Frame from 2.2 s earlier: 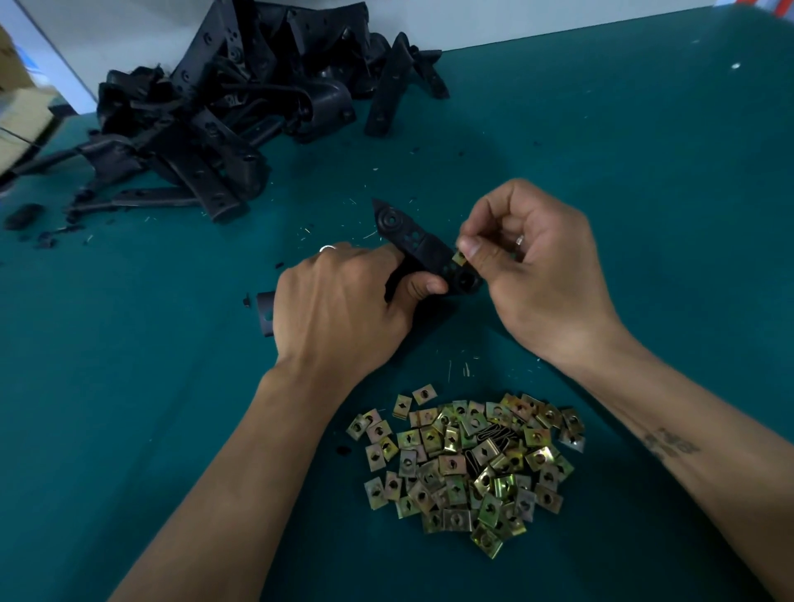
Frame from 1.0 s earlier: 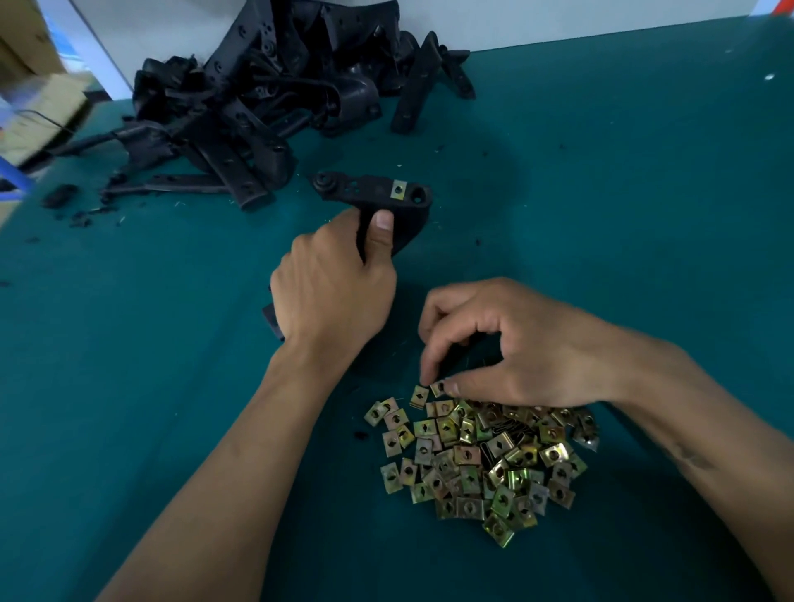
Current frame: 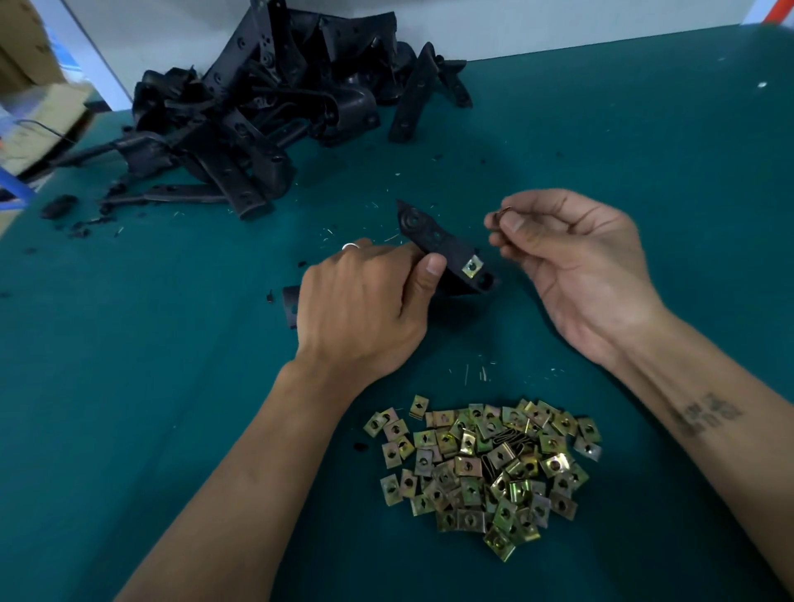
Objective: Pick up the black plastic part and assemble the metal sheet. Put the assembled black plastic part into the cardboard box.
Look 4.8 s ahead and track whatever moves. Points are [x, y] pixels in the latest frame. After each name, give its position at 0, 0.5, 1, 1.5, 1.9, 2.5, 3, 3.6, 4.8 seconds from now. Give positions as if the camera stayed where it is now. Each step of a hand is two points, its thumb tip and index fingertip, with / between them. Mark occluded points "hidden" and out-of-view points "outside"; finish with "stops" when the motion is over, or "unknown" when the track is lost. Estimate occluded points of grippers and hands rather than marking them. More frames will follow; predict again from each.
black plastic bracket: [443, 251] [459, 263] [459, 269] [456, 264] [458, 269] [465, 270] [432, 203] outside hidden
brass metal clip: [473, 266] [487, 286] [488, 293] [483, 281] [486, 287] [475, 244] [466, 207] outside hidden
brass metal clip: [501, 216] [469, 232] [464, 241] [453, 239] [457, 245] [454, 260] [403, 190] outside hidden
left hand: [432, 246]/[396, 287] [458, 259]/[414, 295] [461, 266]/[414, 296] [450, 256]/[400, 291] [452, 262]/[401, 295] [455, 269]/[408, 303] [411, 198]/[389, 267] outside [546, 231]/[599, 224]
right hand: [510, 226]/[508, 209] [468, 239]/[483, 234] [466, 246]/[474, 247] [492, 242]/[474, 257] [492, 247]/[481, 253] [453, 277]/[465, 262] [468, 278]/[464, 200] outside outside

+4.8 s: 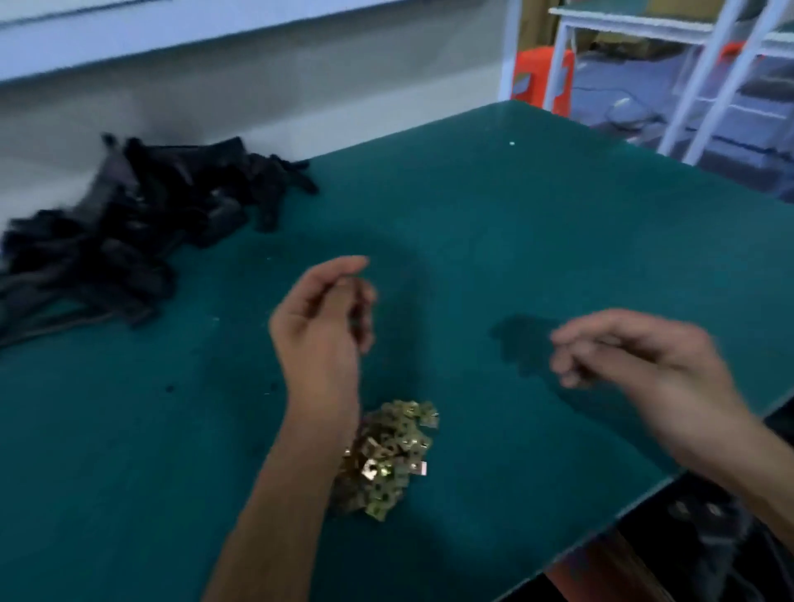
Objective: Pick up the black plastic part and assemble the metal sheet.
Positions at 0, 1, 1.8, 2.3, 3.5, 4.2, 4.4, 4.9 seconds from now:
black plastic bracket: [270, 189] [288, 201] [169, 266] [274, 300] [308, 311] stops
brass metal clip: [309, 434] [309, 434] [309, 434] [306, 440] [334, 293] [339, 283] [347, 281] [353, 275]
left hand: [347, 285]/[368, 275] [250, 314]/[264, 309] [164, 281]/[198, 286] [268, 305]/[251, 337] [293, 317]/[271, 350] stops
right hand: [570, 347]/[554, 344] [267, 198]/[279, 201] [277, 343]/[285, 357] [302, 435]/[292, 435] [335, 301]/[328, 290] [340, 286]/[336, 280] [347, 286]/[344, 283] [355, 280]/[351, 272]

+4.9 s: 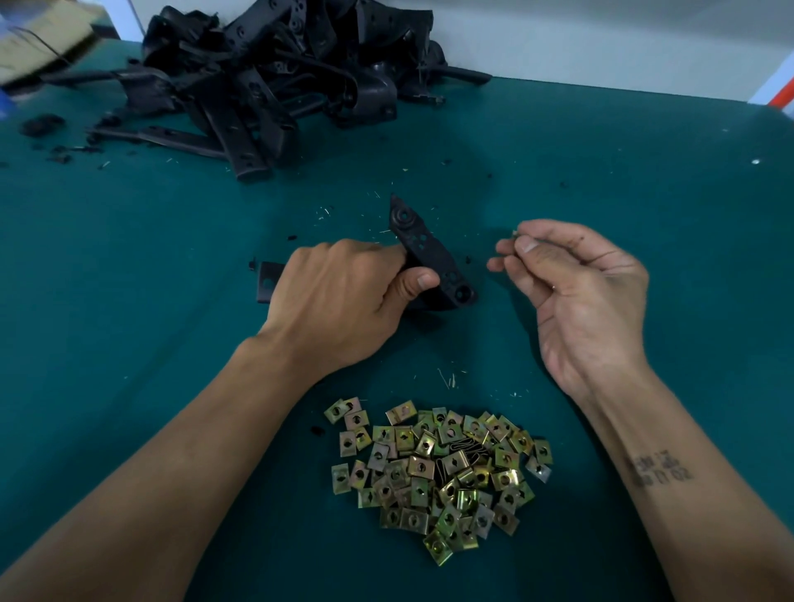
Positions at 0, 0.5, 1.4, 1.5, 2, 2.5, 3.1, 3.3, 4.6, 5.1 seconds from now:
black plastic bracket: [431, 256] [431, 256] [434, 259] [434, 260] [435, 262] [440, 269] [435, 260] [432, 254] [389, 214] [378, 203]
brass metal clip: [516, 236] [476, 252] [470, 268] [470, 270] [468, 275] [473, 285] [465, 277] [462, 267] [416, 223] [402, 208]
left hand: [435, 264]/[384, 285] [439, 265]/[390, 285] [439, 267]/[387, 284] [439, 268]/[387, 287] [438, 268]/[383, 285] [446, 277]/[400, 282] [441, 268]/[389, 281] [437, 262]/[381, 279] [394, 216]/[349, 259] [376, 204]/[337, 262]
right hand: [518, 244]/[519, 232] [477, 262]/[484, 246] [473, 275]/[480, 260] [473, 274]/[480, 259] [469, 274]/[479, 270] [478, 284]/[482, 284] [470, 269]/[476, 264] [466, 268]/[476, 261] [449, 295]/[448, 285] [402, 411]/[396, 411]

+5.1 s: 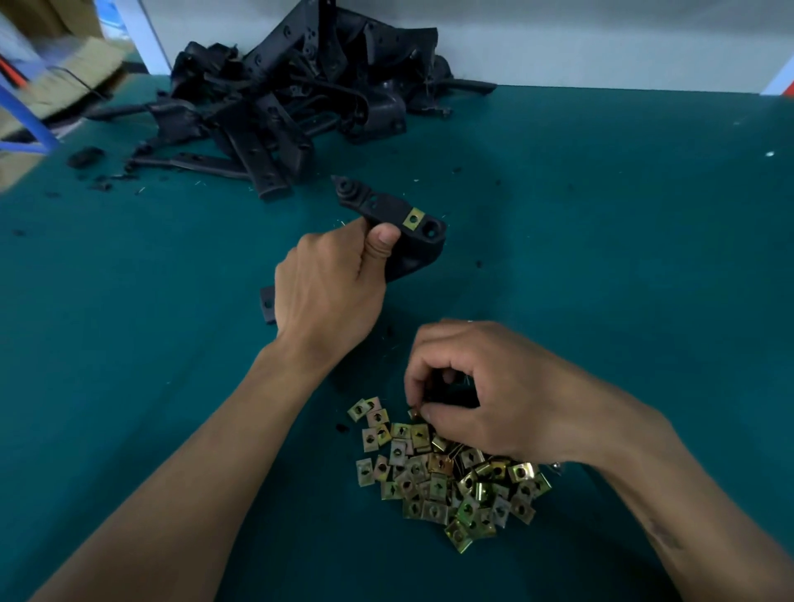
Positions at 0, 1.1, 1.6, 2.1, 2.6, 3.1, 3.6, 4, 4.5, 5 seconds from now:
black plastic bracket: [391, 215] [438, 262] [458, 282] [458, 280] [456, 277] [461, 280] [463, 284] [464, 283] [462, 282] [472, 280]
brass metal clip: [413, 218] [461, 283] [477, 309] [478, 304] [476, 303] [478, 306] [482, 310] [483, 309] [484, 310] [494, 310]
brass metal clip: [416, 411] [530, 258] [486, 252] [512, 234] [483, 249] [468, 260] [472, 263] [469, 260] [472, 255] [480, 251]
left hand: [389, 216]/[355, 271] [443, 267]/[393, 291] [460, 276]/[413, 304] [459, 275]/[409, 306] [454, 274]/[407, 302] [459, 280]/[412, 304] [462, 280]/[413, 302] [461, 277]/[412, 303] [465, 277]/[418, 303] [475, 278]/[431, 299]
right hand: [420, 409]/[414, 408] [530, 267]/[528, 254] [482, 259]/[479, 234] [511, 245]/[517, 236] [479, 261]/[494, 239] [470, 260]/[471, 242] [477, 262]/[471, 249] [471, 260]/[483, 252] [475, 258]/[487, 256] [489, 253]/[502, 253]

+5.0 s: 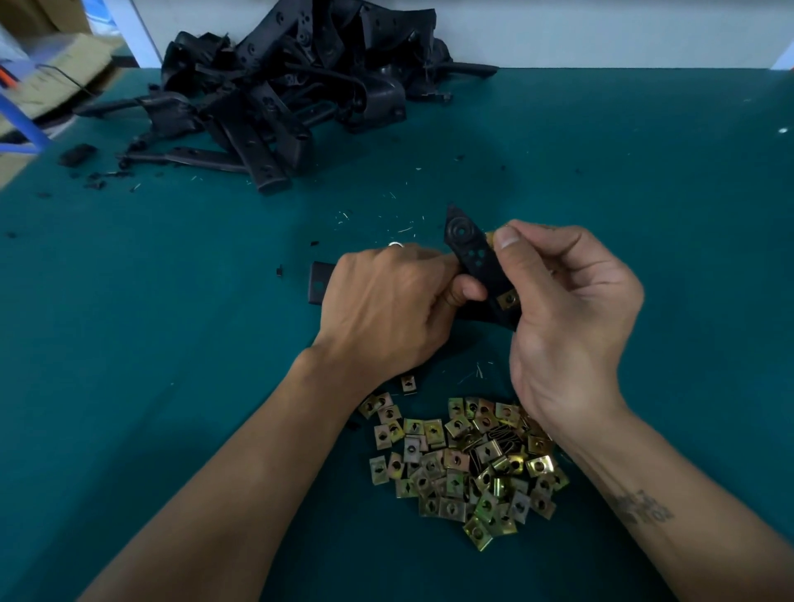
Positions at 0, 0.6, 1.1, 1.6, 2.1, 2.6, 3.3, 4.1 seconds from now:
black plastic bracket: [484, 268] [481, 264] [482, 264] [481, 266] [481, 265] [484, 264] [482, 280] [484, 286]
brass metal clip: [491, 238] [486, 239] [490, 239] [488, 241] [488, 240] [492, 241] [486, 252] [488, 257]
left hand: [488, 266]/[440, 290] [479, 263]/[431, 292] [482, 264]/[432, 290] [482, 267]/[435, 290] [480, 264]/[433, 292] [482, 265]/[441, 292] [487, 273]/[425, 305] [482, 279]/[420, 309]
right hand: [501, 240]/[515, 239] [495, 234]/[506, 230] [500, 229]/[513, 223] [497, 231]/[507, 228] [497, 232]/[509, 229] [500, 236]/[515, 229] [491, 252]/[497, 253] [487, 256]/[499, 246]

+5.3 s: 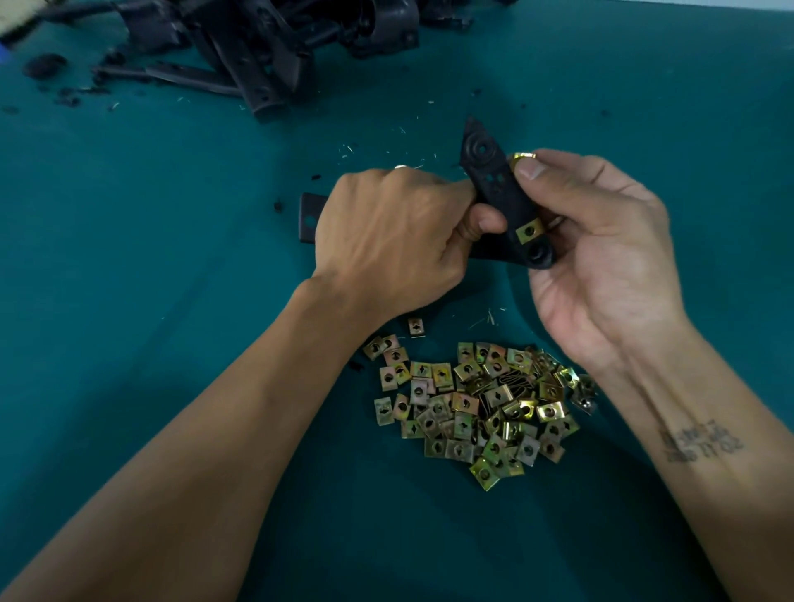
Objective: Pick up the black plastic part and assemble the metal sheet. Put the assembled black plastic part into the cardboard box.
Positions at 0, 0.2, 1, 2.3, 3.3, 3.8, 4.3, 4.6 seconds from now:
black plastic bracket: [506, 199] [506, 198] [503, 199] [488, 175] hidden hidden hidden hidden
brass metal clip: [530, 231] [529, 230] [528, 230] [514, 194] hidden hidden hidden hidden
brass metal clip: [522, 158] [520, 157] [515, 163] [470, 155] hidden hidden hidden hidden
left hand: [498, 196]/[439, 223] [504, 197]/[441, 225] [509, 203]/[441, 229] [481, 174]/[421, 213] unknown
right hand: [518, 177]/[525, 169] [520, 178]/[526, 172] [512, 173]/[531, 167] [512, 162]/[492, 171] outside unknown

